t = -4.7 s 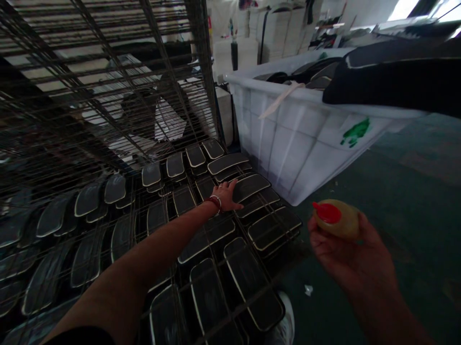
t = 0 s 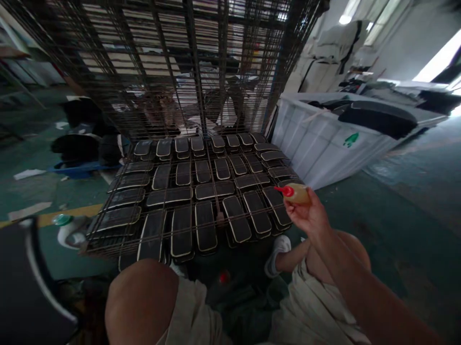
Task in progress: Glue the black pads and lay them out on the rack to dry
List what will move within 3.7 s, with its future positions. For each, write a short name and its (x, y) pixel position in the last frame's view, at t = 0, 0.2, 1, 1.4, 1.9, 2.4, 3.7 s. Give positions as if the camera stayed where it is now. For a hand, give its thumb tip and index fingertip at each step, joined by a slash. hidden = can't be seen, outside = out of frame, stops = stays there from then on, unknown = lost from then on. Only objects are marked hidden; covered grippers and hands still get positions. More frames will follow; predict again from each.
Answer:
glue bottle with red nozzle: (296, 195) (302, 190) (321, 193) (319, 195) (325, 201) (323, 199) (308, 207)
black pad with white edging: hidden hidden (247, 277) (242, 277) (236, 269) (233, 257) (232, 251)
right hand: (308, 189)/(298, 188) (317, 180)/(304, 178) (333, 185)/(325, 179) (330, 187)/(320, 181) (337, 194)/(329, 187) (335, 191)/(330, 189) (318, 201)/(316, 197)

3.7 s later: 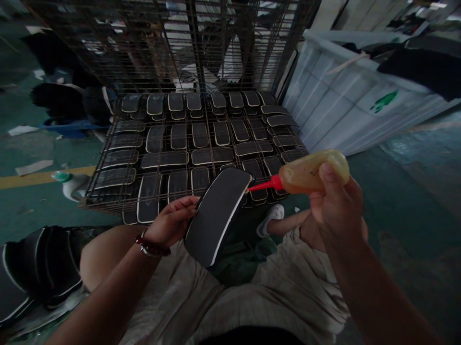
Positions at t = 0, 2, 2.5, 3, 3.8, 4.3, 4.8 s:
glue bottle with red nozzle: (311, 173) hidden (291, 202) (301, 196) (354, 160) (262, 211) (257, 210)
black pad with white edging: (218, 216) (207, 189) (214, 182) (215, 183) (204, 175) (223, 175) (231, 183)
left hand: (199, 211)/(204, 201) (190, 193)/(185, 187) (200, 191)/(193, 188) (201, 191)/(194, 188) (209, 188)/(202, 185) (233, 191)/(228, 195) (243, 199)/(241, 202)

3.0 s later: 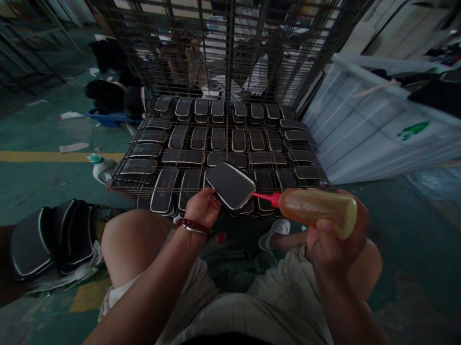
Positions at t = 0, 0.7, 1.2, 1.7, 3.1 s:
glue bottle with red nozzle: (314, 209) (372, 184) (272, 219) (267, 217) (348, 187)
black pad with white edging: (230, 185) (221, 176) (238, 179) (245, 187) (242, 216)
left hand: (216, 190)/(211, 186) (223, 189)/(218, 185) (246, 195)/(240, 198) (254, 205)/(251, 207) (225, 223)/(235, 204)
right hand: (322, 219)/(346, 195) (406, 190)/(367, 175) (289, 221)/(278, 211) (282, 216)/(271, 206) (374, 183)/(361, 174)

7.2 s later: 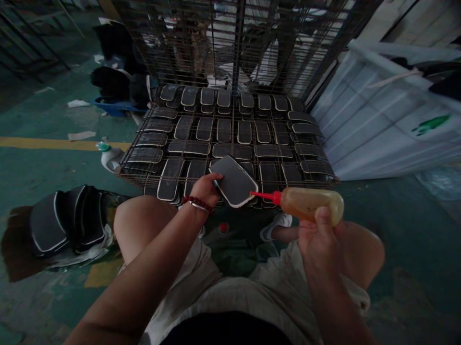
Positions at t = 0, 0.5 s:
glue bottle with red nozzle: (310, 204) (298, 215)
right hand: (321, 209)/(326, 197) (311, 221)/(326, 200)

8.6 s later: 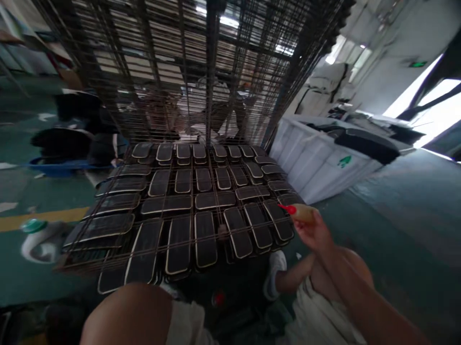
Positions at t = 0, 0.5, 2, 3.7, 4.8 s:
glue bottle with red nozzle: (303, 214) (329, 204) (348, 218) (332, 224) hidden
black pad with white edging: hidden (190, 230) (274, 296) (259, 266) (244, 267)
right hand: (313, 209)/(308, 210) (349, 197)/(334, 193) (358, 216)/(347, 202) (343, 220)/(341, 217) unknown

